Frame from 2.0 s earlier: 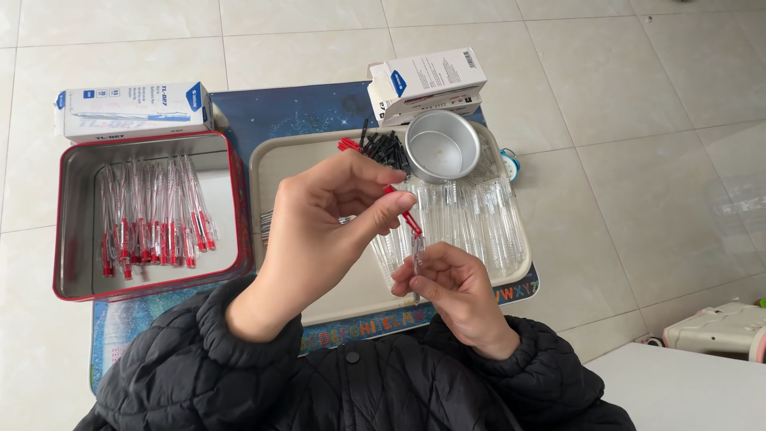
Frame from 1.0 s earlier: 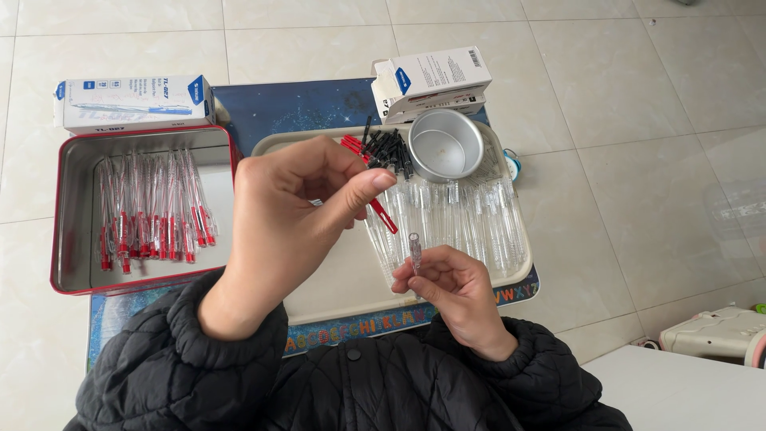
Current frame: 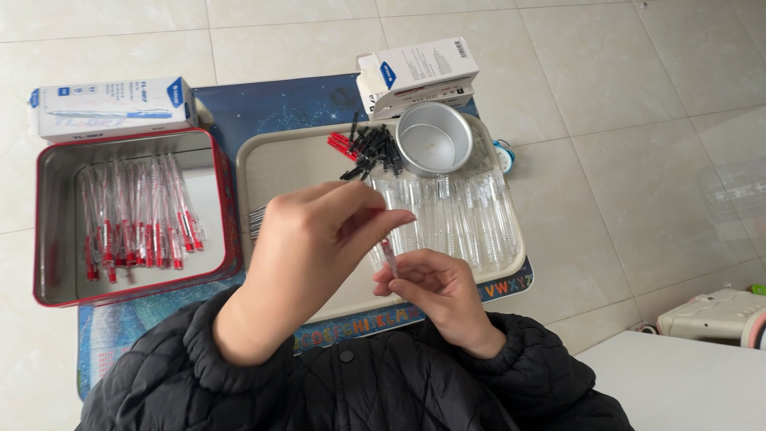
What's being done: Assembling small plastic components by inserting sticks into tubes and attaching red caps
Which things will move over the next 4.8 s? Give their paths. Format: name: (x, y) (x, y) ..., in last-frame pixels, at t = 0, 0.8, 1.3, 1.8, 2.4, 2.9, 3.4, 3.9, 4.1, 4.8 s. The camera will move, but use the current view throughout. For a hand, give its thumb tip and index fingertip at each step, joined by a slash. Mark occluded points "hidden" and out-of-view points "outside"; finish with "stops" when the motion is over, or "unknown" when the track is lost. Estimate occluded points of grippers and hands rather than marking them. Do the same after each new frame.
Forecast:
clear pen barrel: (391, 263) (362, 286) (132, 232) (163, 251) stops
red pen cap: (385, 245) (333, 270) (73, 277) (89, 279) (105, 280) stops
clear pen barrel: hidden hidden hidden hidden (490, 212) (512, 208) (496, 211) (490, 214) (488, 224) (424, 228)
left hand: (408, 216)/(373, 224) (348, 284)/(317, 244) (119, 242)/(107, 259) (125, 244)/(126, 236) (274, 249)/(285, 246) (280, 254)/(294, 240) (309, 277)/(298, 235) (317, 255)/(298, 236) (314, 276)/(301, 261) (269, 245)/(273, 255)
right hand: (392, 285)/(388, 271) (361, 294)/(358, 268) (480, 220)/(486, 218) (479, 219)/(490, 224) (476, 230)/(486, 236) (505, 228)/(506, 237) (493, 230)/(493, 236) (489, 230)/(486, 242) (471, 236)/(470, 240) (428, 250)/(410, 239)

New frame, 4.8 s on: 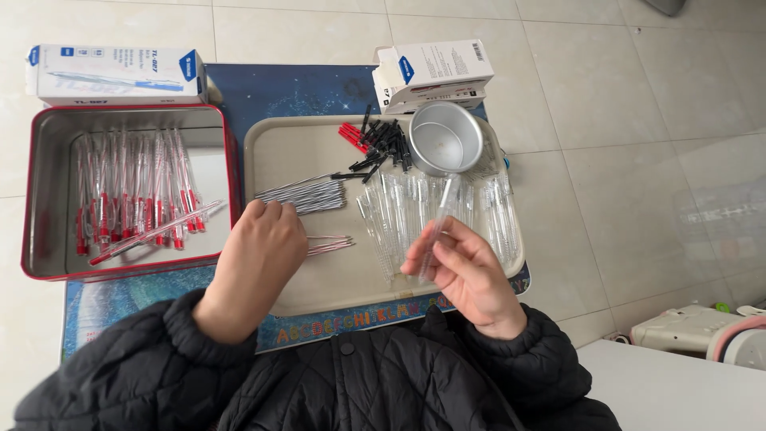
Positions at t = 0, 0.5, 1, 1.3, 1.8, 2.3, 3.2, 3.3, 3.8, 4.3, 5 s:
clear pen barrel: (438, 227) (421, 243) (522, 200) hidden hidden hidden hidden hidden hidden hidden hidden
clear pen barrel: hidden hidden hidden hidden hidden (474, 209) (401, 279) (404, 278) (433, 255) (468, 251) (416, 247)
red ink refill: (285, 200) (303, 219) (290, 218) (293, 220) (283, 225) (291, 226) (360, 229) (377, 235) hidden hidden hidden
left hand: (275, 232)/(278, 243) (253, 244)/(255, 241) (249, 245)/(249, 240) (264, 231)/(266, 234) (263, 223)/(269, 231) (271, 222)/(268, 235) (343, 205)/(336, 210) (361, 204)/(354, 210) (437, 242)/(439, 189) (336, 139)/(350, 142) (364, 209)/(383, 227)
right hand: (441, 249)/(423, 237) (422, 263)/(413, 230) (509, 215)/(524, 199) (486, 224)/(494, 242) (468, 226)/(477, 232) (465, 233)/(470, 233) (396, 295)/(396, 289) (397, 294)/(402, 290) (423, 267)/(426, 260) (448, 262)/(452, 266) (414, 266)/(398, 250)

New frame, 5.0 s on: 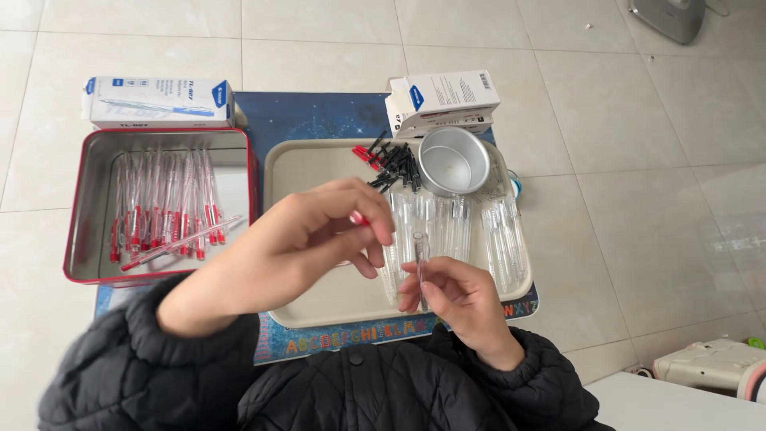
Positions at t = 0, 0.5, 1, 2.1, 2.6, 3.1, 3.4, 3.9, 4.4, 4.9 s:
clear pen barrel: (421, 266) (394, 268) (397, 266) (390, 255) (174, 203) (189, 215) (195, 220) stops
red pen cap: (359, 220) (371, 222) (377, 226) (380, 244) (109, 251) (146, 245) (164, 242) stops
clear pen barrel: hidden hidden hidden hidden hidden hidden (510, 229) (512, 229) (510, 230) (556, 253)
left hand: (371, 229)/(388, 246) (367, 212)/(391, 183) (376, 217)/(393, 190) (400, 264)/(398, 202) (160, 224)/(149, 222) unknown
right hand: (420, 284)/(405, 269) (403, 286)/(385, 275) (404, 286)/(389, 271) (405, 274)/(391, 264) (460, 253)/(454, 237) (518, 261)/(519, 261) (503, 254)/(507, 256) (504, 253)/(509, 264) (498, 249)/(506, 254) (533, 256)/(531, 272)

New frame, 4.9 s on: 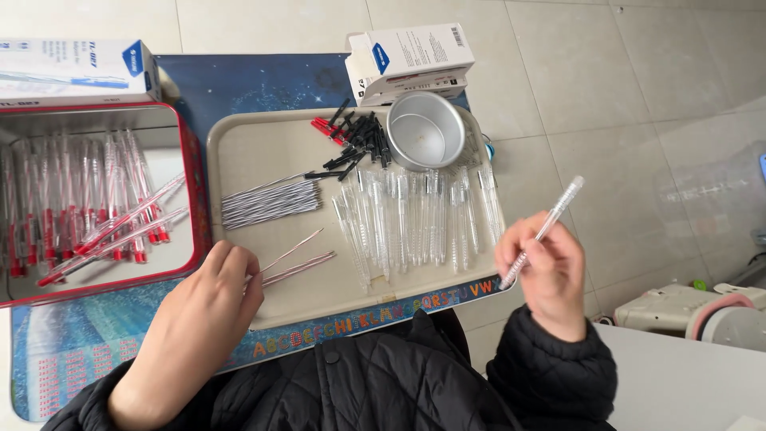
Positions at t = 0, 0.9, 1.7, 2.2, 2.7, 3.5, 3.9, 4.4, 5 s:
clear pen barrel: (542, 232) (384, 271) (460, 224) (432, 224) (392, 246) (382, 243) (381, 252) (385, 251) (393, 243)
red ink refill: (285, 255) (326, 229) (456, 226) (429, 228) (391, 240) hidden hidden hidden hidden
red pen cap: hidden hidden (333, 132) (307, 155) (296, 166) (354, 191) (370, 183) (382, 219) (382, 216)
left hand: (254, 281)/(244, 278) (299, 208)/(321, 211) (313, 137)/(321, 129) (280, 160)/(288, 154) (307, 182)/(325, 185) (362, 174)/(374, 164) (380, 168)/(385, 143) (392, 195)/(398, 174) (397, 237)/(404, 176)
right hand: (518, 236)/(515, 253) (387, 288)/(355, 245) (463, 237)/(449, 210) (434, 232)/(417, 204) (396, 247)/(378, 229) (383, 253)/(378, 234) (382, 260)/(376, 239) (386, 256)/(382, 232) (392, 253)/(381, 242)

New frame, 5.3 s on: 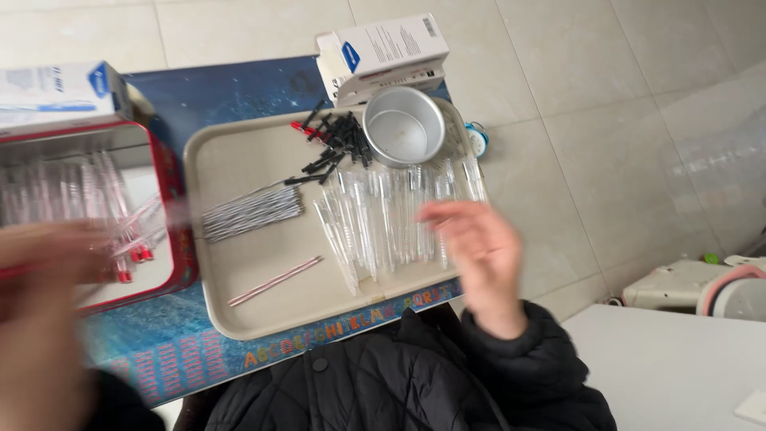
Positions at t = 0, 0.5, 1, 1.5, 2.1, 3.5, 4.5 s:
right hand: (444, 228)/(435, 209) (474, 209)/(484, 195) (483, 218)/(480, 206) (485, 229)/(460, 226) (413, 254)/(393, 240) (461, 161)/(464, 159) (439, 134)/(447, 141)

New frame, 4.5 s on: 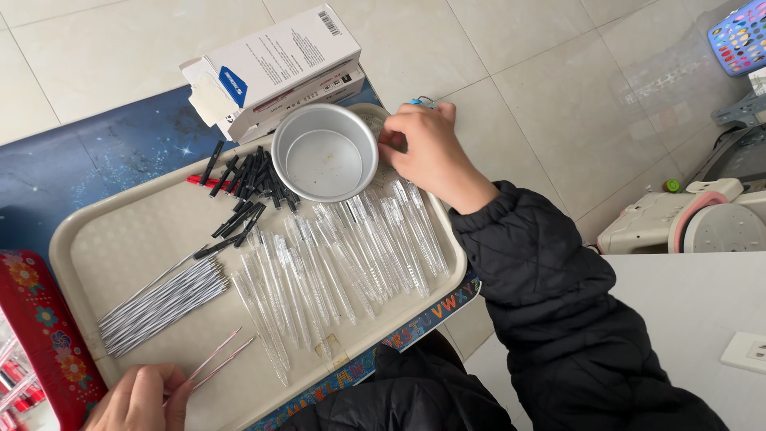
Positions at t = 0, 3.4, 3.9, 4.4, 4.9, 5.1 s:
red ink refill: (212, 357) hidden hidden outside outside outside
right hand: (379, 147)/(388, 153) (400, 211)/(407, 216) (465, 217)/(464, 209) (459, 336)/(438, 323) (344, 414)/(338, 399) (343, 405)/(335, 396)

